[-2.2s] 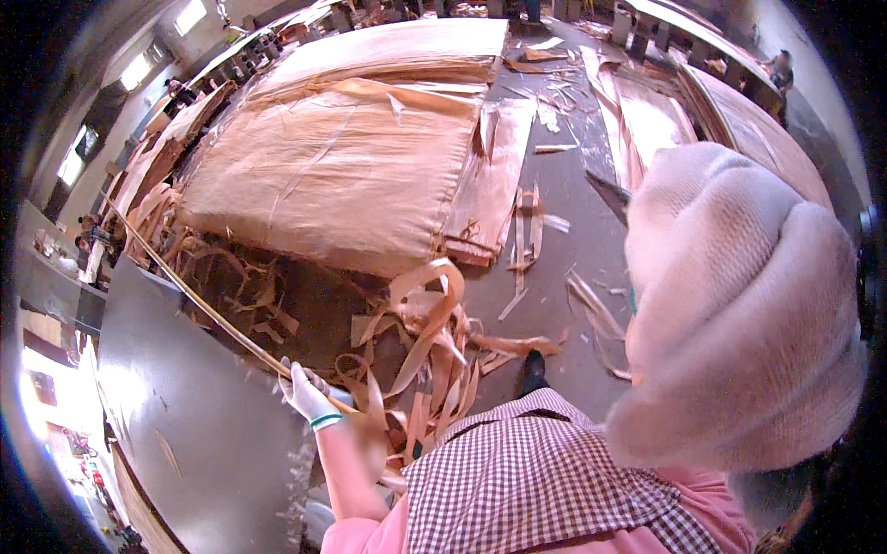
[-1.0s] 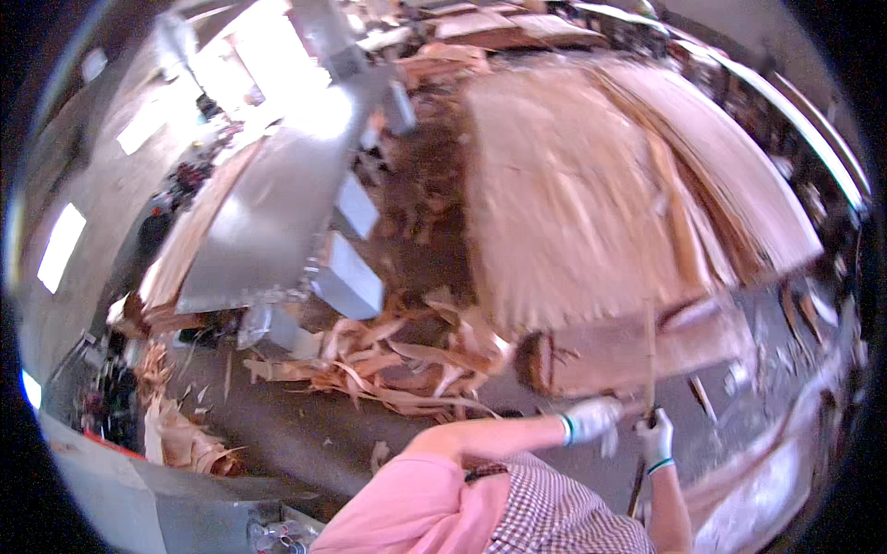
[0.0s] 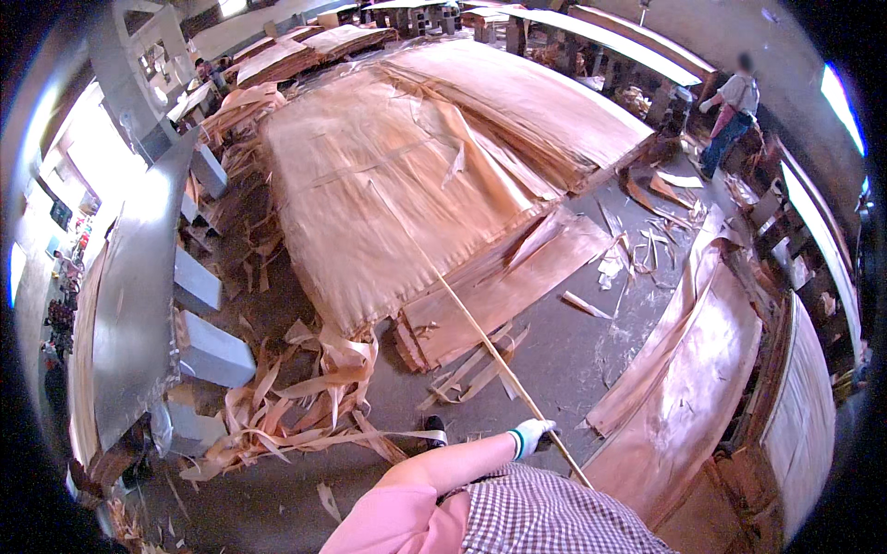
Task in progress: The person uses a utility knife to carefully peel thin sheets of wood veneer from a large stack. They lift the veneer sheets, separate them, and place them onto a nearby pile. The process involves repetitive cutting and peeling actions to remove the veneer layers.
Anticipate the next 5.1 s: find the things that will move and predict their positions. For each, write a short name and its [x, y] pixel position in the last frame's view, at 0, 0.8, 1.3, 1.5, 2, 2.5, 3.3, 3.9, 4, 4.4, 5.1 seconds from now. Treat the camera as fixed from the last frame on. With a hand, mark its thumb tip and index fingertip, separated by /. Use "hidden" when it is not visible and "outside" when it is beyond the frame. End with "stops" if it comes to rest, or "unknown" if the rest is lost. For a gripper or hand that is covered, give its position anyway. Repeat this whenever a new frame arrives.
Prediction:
long bamboo stick: [464, 312] [412, 397] [428, 285] [396, 232] [505, 174] [524, 116] [519, 131] [522, 113] [516, 135] [520, 157] [531, 158]
dark utility knife: [605, 483] [578, 477] [553, 385] [607, 376] [594, 260] [584, 203] [573, 188] [618, 215] [646, 258] hidden hidden
large thin wood veneer sheet: [367, 194] [367, 194] [367, 194] [367, 194] [367, 194] [367, 194] [456, 149] [441, 93] [441, 96] [435, 87] [442, 91]
left hand: [553, 419]/[557, 427] [402, 380]/[404, 383] [436, 291]/[443, 299] [380, 225]/[389, 231] [504, 204]/[506, 207] [514, 202]/[510, 207] [491, 192]/[490, 196] [448, 148]/[446, 148] [446, 143]/[445, 143] [436, 134]/[435, 134] [441, 134]/[439, 135]
right hand: [628, 539]/[633, 535] [578, 483]/[578, 473] [557, 395]/[556, 383] [605, 383]/[611, 376] [590, 263]/[588, 269] [578, 205]/[577, 209] [570, 189]/[569, 186] [615, 219]/[619, 217] [642, 259]/[646, 260] [675, 283]/[678, 284] [679, 275]/[682, 275]

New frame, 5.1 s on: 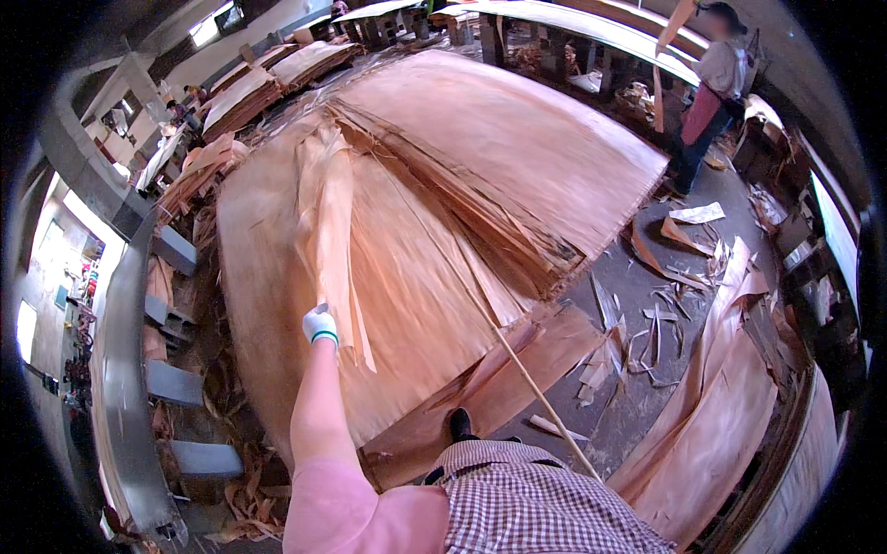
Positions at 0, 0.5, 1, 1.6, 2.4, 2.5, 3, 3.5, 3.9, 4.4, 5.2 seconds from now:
long bamboo stick: [471, 299] [478, 292] [485, 298] [507, 203] [450, 263] [446, 258] [410, 271] [449, 457] [375, 467] [292, 522] outside
dark utility knife: hidden hidden hidden [648, 470] [572, 455] [562, 452] [510, 437] [484, 543] [388, 493] [303, 535] [248, 527]
large thin wood veneer sheet: [322, 229] [323, 225] [324, 225] [326, 222] [296, 235] [298, 237] [312, 251] [332, 323] [327, 336] [321, 344] [195, 423]
left hand: [325, 309]/[325, 305] [332, 311]/[333, 306] [333, 311]/[334, 307] [329, 308]/[328, 304] [282, 322]/[285, 313] [283, 321]/[286, 314] [354, 330]/[360, 319] [388, 456]/[395, 445] [334, 458]/[325, 441] [279, 477]/[276, 470] outside
right hand: [636, 499]/[642, 495] [638, 510]/[645, 507] [647, 535]/[653, 532] [641, 476]/[643, 474] [623, 529]/[626, 526] [623, 530]/[628, 528] [513, 450]/[515, 442] [475, 545]/[483, 538] [383, 503]/[385, 497] [302, 540]/[308, 532] [309, 544]/[321, 550]

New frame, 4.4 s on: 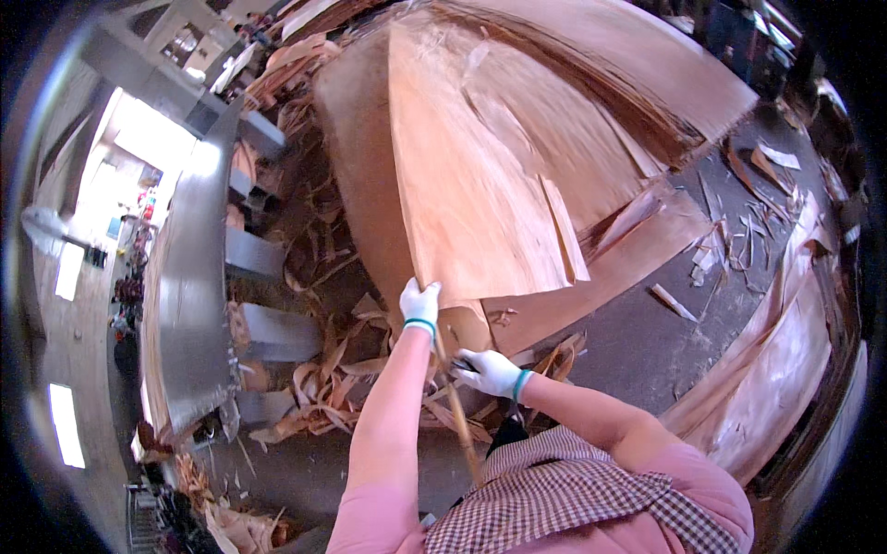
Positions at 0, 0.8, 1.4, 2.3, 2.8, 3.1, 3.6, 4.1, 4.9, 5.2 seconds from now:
long bamboo stick: [442, 353] [243, 502] [192, 461] [203, 451] [204, 437] [200, 413] [194, 411] [194, 411] [165, 353] [155, 354]
dark utility knife: [463, 366] [352, 386] [303, 392] [255, 415] [248, 384] [253, 352] [217, 338] [165, 386] [206, 429] [187, 408]
large thin wood veneer sheet: [464, 180] [241, 321] [184, 323] [177, 335] [180, 327] [187, 318] [192, 313] [179, 325] stops
left hand: [438, 284]/[431, 279] [230, 464]/[228, 451] [181, 426]/[180, 418] [194, 420]/[192, 414] [195, 406]/[194, 401] [189, 389]/[191, 387] [192, 388]/[192, 382] [160, 360]/[162, 359] [158, 402]/[158, 400] [165, 410]/[167, 409]
right hand: [463, 371]/[467, 363] [424, 414]/[434, 425] [303, 375]/[301, 380] [250, 411]/[253, 407] [244, 384]/[248, 378] [249, 354]/[254, 351] [216, 340]/[222, 333] [165, 387]/[166, 385] [204, 432]/[207, 430] [186, 411]/[188, 407]

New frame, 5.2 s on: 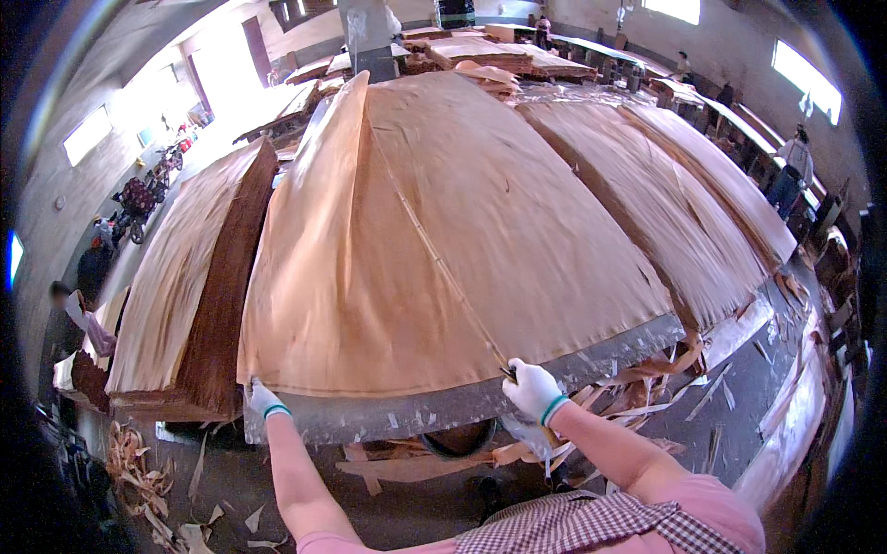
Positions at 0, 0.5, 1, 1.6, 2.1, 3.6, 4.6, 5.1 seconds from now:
long bamboo stick: [423, 235] [444, 211] [467, 219] [476, 229] [475, 261] [456, 237] [492, 281] [492, 281]
dark utility knife: [510, 374] [557, 382] [579, 394] [556, 407] [536, 418] [566, 389] [382, 412] [382, 415]
large thin wood veneer sheet: [423, 235] [432, 230] [414, 246] [451, 241] [463, 258] [383, 292] [371, 282] [376, 299]
left hand: [251, 375]/[251, 375] [279, 399]/[292, 387] [335, 390]/[338, 391] [315, 402]/[321, 401] [366, 396]/[371, 397] [271, 472]/[269, 466] [284, 412]/[257, 400] [276, 414]/[252, 400]
right hand: [508, 380]/[511, 373] [551, 386]/[555, 376] [573, 399]/[576, 388] [550, 422]/[555, 408] [523, 429]/[523, 432] [557, 389]/[565, 379] [380, 422]/[390, 401] [385, 424]/[394, 397]

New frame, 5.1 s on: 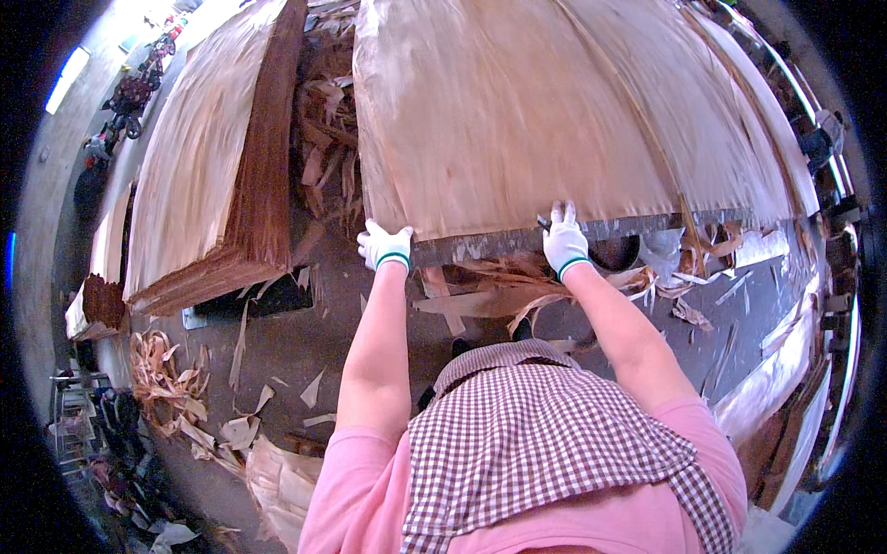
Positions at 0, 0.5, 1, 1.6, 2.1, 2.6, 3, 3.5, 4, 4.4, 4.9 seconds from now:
dark utility knife: [543, 223] [537, 220] [459, 225] [476, 217] [461, 242] [499, 285] [573, 354] [622, 392] [597, 258] [396, 260] [368, 271]
large thin wood veneer sheet: [527, 104] [533, 114] [523, 107] [516, 105] [505, 104] [528, 91] [550, 106] [550, 106] [550, 106] [508, 120] [496, 117]
left hand: [407, 232]/[366, 222] [390, 244]/[382, 230] [400, 241]/[394, 224] [381, 241]/[386, 225] [373, 250]/[382, 240] [359, 262]/[365, 246] [469, 317]/[475, 312] [611, 268]/[602, 243] [474, 220]/[480, 208] [360, 171]/[364, 162] [372, 118]/[373, 108]
right hand: [546, 233]/[559, 203] [539, 230]/[544, 205] [465, 228]/[462, 218] [477, 222]/[478, 213] [472, 249]/[472, 236] [502, 293]/[501, 274] [571, 358]/[573, 352] [620, 395]/[619, 394] [595, 266]/[589, 266] [414, 261]/[405, 245] [381, 271]/[374, 252]

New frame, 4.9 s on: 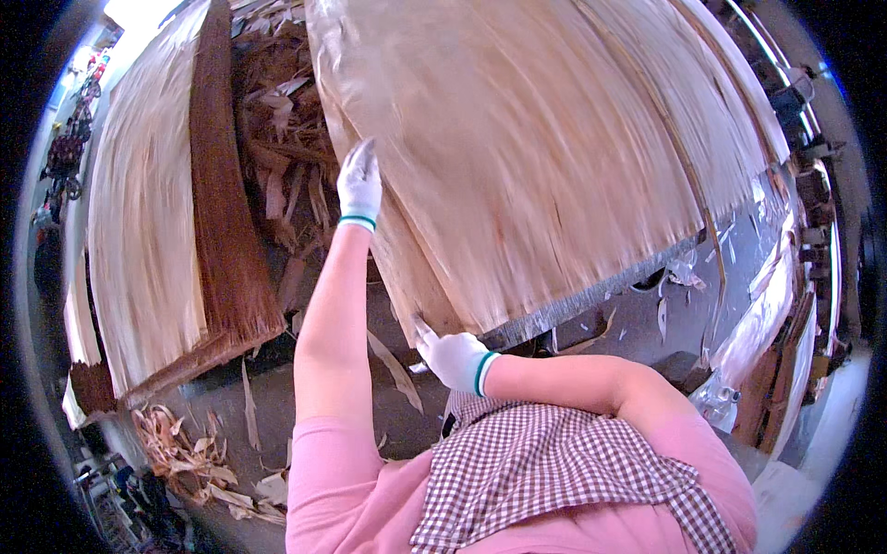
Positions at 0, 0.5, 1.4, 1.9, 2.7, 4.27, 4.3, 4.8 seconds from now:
long bamboo stick: [665, 122] [665, 122] [665, 122] [665, 122] [682, 86] [621, 34] [627, 35] [650, 39]
dark utility knife: [421, 363] [423, 366] [658, 304] [712, 247] [727, 203] hidden hidden hidden
large thin wood veneer sheet: [534, 145] [533, 152] [533, 152] [533, 152] [627, 82] [534, 68] [544, 66] [576, 77]
left hand: [372, 159]/[369, 143] [431, 204]/[393, 176] [491, 313]/[465, 286] [652, 254]/[654, 219] [658, 228]/[657, 225] [391, 350]/[373, 353] [396, 340]/[380, 341] [407, 333]/[376, 361]
right hand: [438, 361]/[420, 337] [438, 361]/[419, 342] [654, 308]/[650, 297] [709, 258]/[714, 251] [727, 208]/[714, 206] [699, 201]/[700, 197] stops

